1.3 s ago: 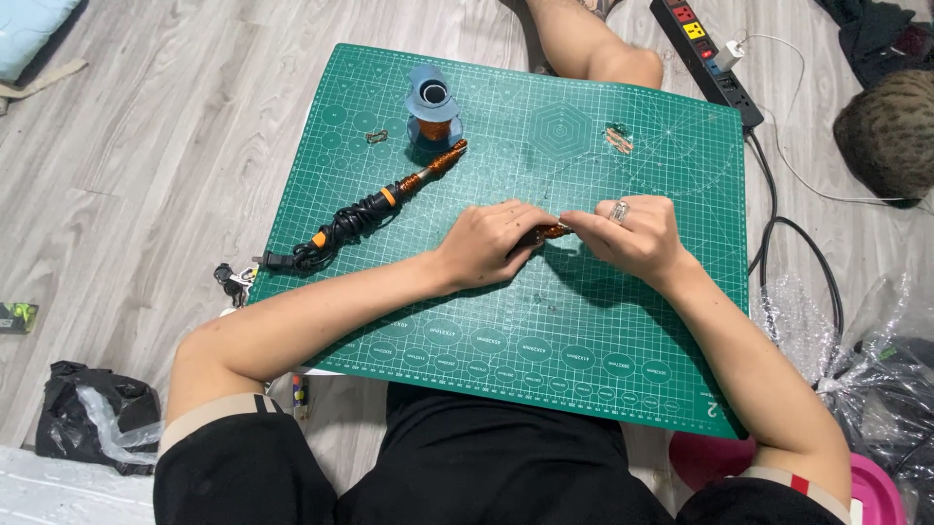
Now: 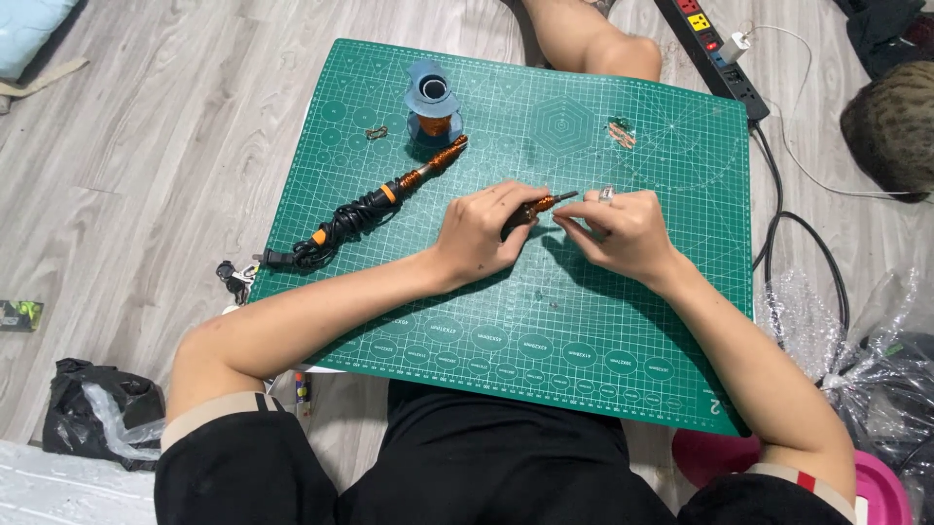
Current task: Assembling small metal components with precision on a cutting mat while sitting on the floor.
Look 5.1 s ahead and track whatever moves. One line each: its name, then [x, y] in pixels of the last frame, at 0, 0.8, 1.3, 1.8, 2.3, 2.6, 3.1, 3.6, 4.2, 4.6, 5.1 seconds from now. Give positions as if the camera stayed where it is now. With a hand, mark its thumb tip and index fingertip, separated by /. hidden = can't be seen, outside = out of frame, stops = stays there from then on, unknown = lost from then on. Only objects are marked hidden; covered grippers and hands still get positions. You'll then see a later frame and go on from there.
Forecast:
small screwdriver with orange and black handle: [536, 209] [541, 222] [549, 230] [534, 205] [538, 217] [539, 221] [545, 229] [542, 218] [539, 223] [542, 227] [547, 230]
left hand: [533, 215]/[545, 195] [536, 229]/[547, 214] [542, 231]/[560, 219] [533, 212]/[547, 190] [532, 219]/[548, 202] [531, 219]/[548, 205] [534, 227]/[554, 218] [532, 222]/[554, 204] [534, 223]/[549, 209] [530, 222]/[549, 215] [533, 223]/[547, 224]

